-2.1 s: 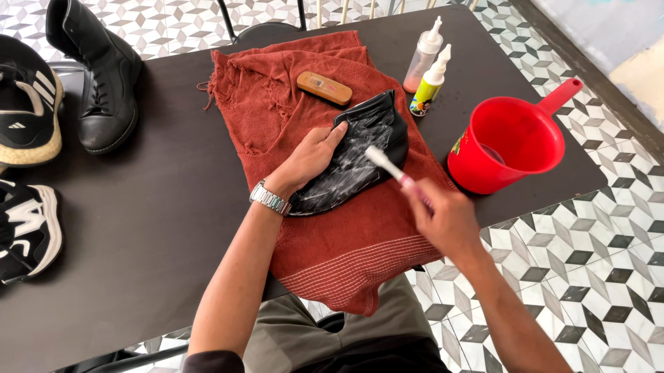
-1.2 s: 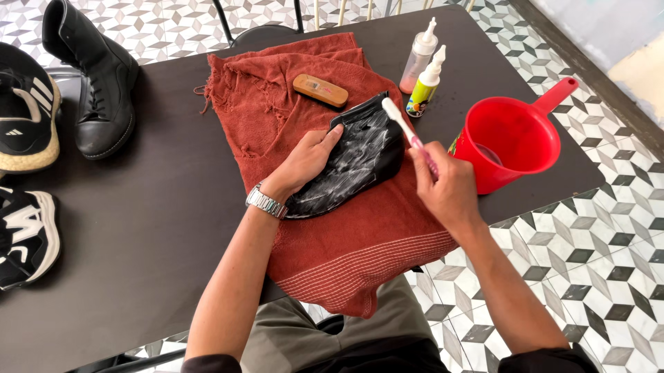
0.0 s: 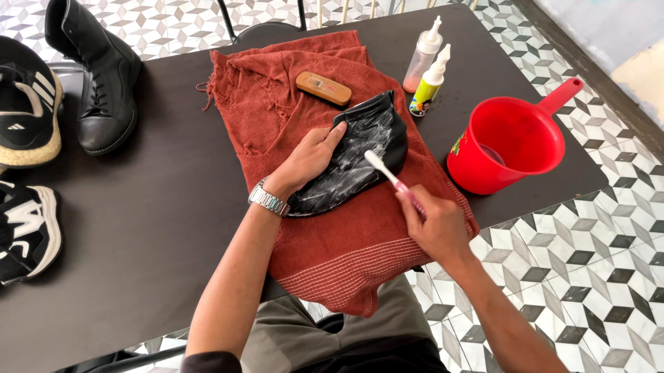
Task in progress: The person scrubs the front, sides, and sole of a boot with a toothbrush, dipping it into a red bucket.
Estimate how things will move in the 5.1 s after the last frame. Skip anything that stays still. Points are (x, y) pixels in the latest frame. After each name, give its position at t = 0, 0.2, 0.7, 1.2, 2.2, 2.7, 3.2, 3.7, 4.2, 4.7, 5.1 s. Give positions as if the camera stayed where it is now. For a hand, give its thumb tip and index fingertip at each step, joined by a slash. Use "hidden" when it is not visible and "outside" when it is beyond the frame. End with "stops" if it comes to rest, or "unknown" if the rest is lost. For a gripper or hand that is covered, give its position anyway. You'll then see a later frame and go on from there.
soapy black leather boot: (350, 161) (348, 163) (340, 165) (338, 154) (329, 129) (330, 128) (326, 127) stops
pink and white toothbrush: (397, 183) (397, 183) (396, 184) (376, 193) (374, 178) (359, 190) (363, 171) (311, 186) (279, 188) (357, 180) (363, 178)
left hand: (340, 127)/(341, 152) (342, 128)/(340, 152) (303, 234)/(275, 150) (303, 220)/(269, 146) (288, 177)/(266, 148) (282, 174)/(262, 149) (270, 174)/(255, 151) (270, 179)/(249, 148) (271, 181)/(247, 147) (277, 180)/(248, 146) (273, 174)/(252, 146)
right hand: (400, 197)/(405, 204) (400, 195)/(407, 205) (399, 197)/(406, 207) (374, 206)/(384, 218) (371, 191)/(377, 206) (357, 203)/(366, 215) (362, 183)/(370, 198) (315, 200)/(330, 209) (290, 203)/(308, 209) (358, 195)/(368, 201) (362, 190)/(371, 203)

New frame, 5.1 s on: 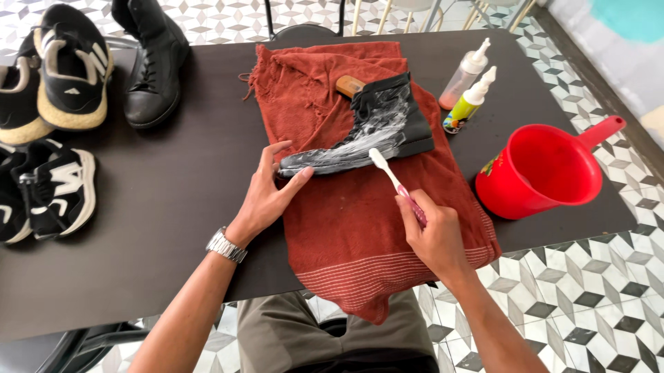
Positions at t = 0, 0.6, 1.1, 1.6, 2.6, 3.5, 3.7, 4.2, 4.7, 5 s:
pink and white toothbrush: (398, 186) (429, 173) (443, 175) (443, 177) (424, 187) (437, 183) (444, 182) (449, 178) (450, 176) (440, 185)
right hand: (396, 198)/(403, 212) (426, 182)/(424, 195) (441, 187)/(444, 202) (440, 188)/(444, 203) (420, 200)/(426, 215) (432, 194)/(436, 210) (439, 192)/(439, 206) (446, 184)/(445, 200) (447, 183)/(444, 200) (434, 195)/(433, 209)

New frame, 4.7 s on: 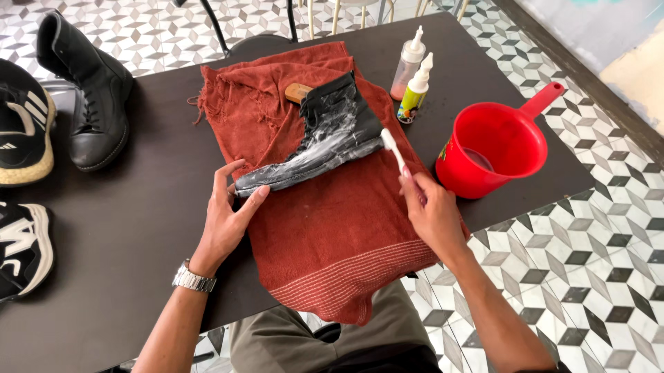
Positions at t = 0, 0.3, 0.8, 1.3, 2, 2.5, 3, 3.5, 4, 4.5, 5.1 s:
soapy black leather boot: (322, 141) (322, 141) (321, 141) (322, 141) (321, 143) (323, 147) (323, 146) (325, 150) (323, 151) (324, 156) (329, 173)
pink and white toothbrush: (404, 169) (395, 179) (393, 182) (400, 160) (392, 160) (383, 161) (387, 157) (384, 166) (388, 143) (368, 186) (301, 220)
left hand: (267, 189)/(245, 160) (268, 189)/(246, 161) (268, 191)/(245, 161) (271, 193)/(245, 160) (269, 195)/(243, 162) (271, 200)/(244, 163) (271, 201)/(244, 164) (276, 208)/(245, 163) (275, 207)/(245, 164) (276, 219)/(246, 167) (274, 235)/(252, 174)
right hand: (401, 176)/(402, 193) (390, 190)/(393, 204) (389, 193)/(390, 204) (398, 170)/(401, 186) (391, 169)/(397, 185) (384, 169)/(388, 189) (387, 168)/(392, 181) (388, 179)/(389, 186) (391, 155)/(396, 167) (368, 202)/(380, 211) (305, 237)/(314, 233)

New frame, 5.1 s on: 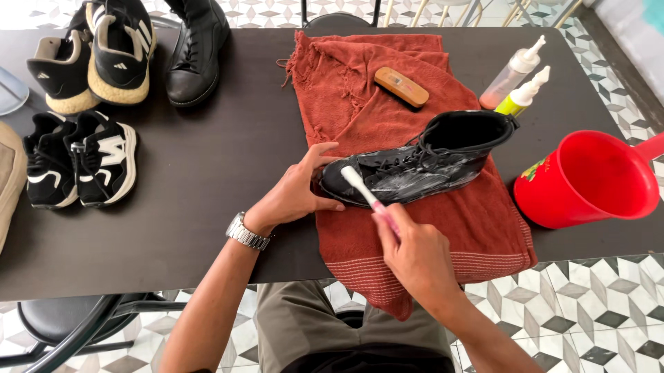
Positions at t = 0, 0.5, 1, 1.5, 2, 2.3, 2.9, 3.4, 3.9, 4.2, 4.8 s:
pink and white toothbrush: (375, 203) (362, 191) (357, 198) (380, 210) (374, 210) (378, 205) (417, 210) (440, 205) (431, 205) (439, 203) (438, 203)
right hand: (376, 221)/(384, 219) (365, 205)/(376, 210) (365, 212)/(374, 217) (385, 226)/(389, 226) (378, 224)/(385, 228) (382, 220)/(391, 225) (416, 227)/(425, 234) (440, 222)/(448, 230) (431, 221)/(436, 228) stops

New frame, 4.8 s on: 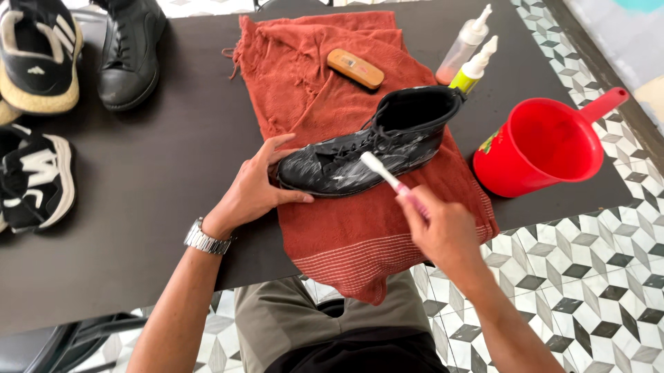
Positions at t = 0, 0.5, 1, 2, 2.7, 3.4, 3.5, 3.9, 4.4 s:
soapy black leather boot: (369, 147) (379, 152) (379, 152) (379, 152) (379, 152) (381, 129) (365, 134) (326, 160) (317, 155)
pink and white toothbrush: (398, 186) (440, 204) (640, 155) (541, 181) (595, 154) (588, 171) (554, 178) (427, 178) (401, 169)
red plastic bucket with handle: (538, 147) (538, 147) (538, 147) (550, 166) (545, 151) stops
left hand: (311, 205)/(298, 134) (279, 134)/(265, 113) (554, 189)/(534, 132) (541, 173)/(540, 143) (498, 134)/(486, 116) (400, 75)/(402, 77) (391, 76)/(392, 82) (362, 109)/(347, 130) (346, 101)/(333, 127)
right hand: (396, 204)/(403, 209) (443, 217)/(444, 225) (637, 175)/(641, 168) (570, 191)/(568, 191) (604, 169)/(610, 168) (581, 192)/(593, 189) (548, 195)/(551, 188) (424, 191)/(423, 189) (399, 180)/(397, 179)

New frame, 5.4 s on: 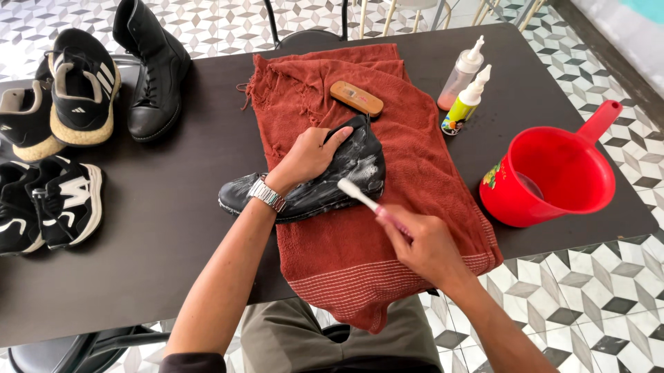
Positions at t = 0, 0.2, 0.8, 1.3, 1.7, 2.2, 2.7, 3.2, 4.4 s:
pink and white toothbrush: (378, 209) (394, 187) (401, 174) (390, 173) (396, 192) (404, 204) (410, 216) (409, 197) (373, 176)
left hand: (344, 130)/(329, 156) (345, 131)/(330, 157) (345, 135)/(334, 162) (341, 140)/(339, 156) (339, 137)/(339, 151) (340, 134)/(338, 146) (340, 134)/(338, 146) (339, 134)/(339, 146) (324, 143)/(334, 149)
right hand: (378, 221)/(375, 213) (397, 200)/(394, 195) (403, 186)/(401, 183) (389, 185)/(388, 186) (394, 202)/(393, 204) (402, 215)/(401, 219) (408, 227)/(408, 228) (407, 208)/(408, 210) (372, 189)/(381, 197)

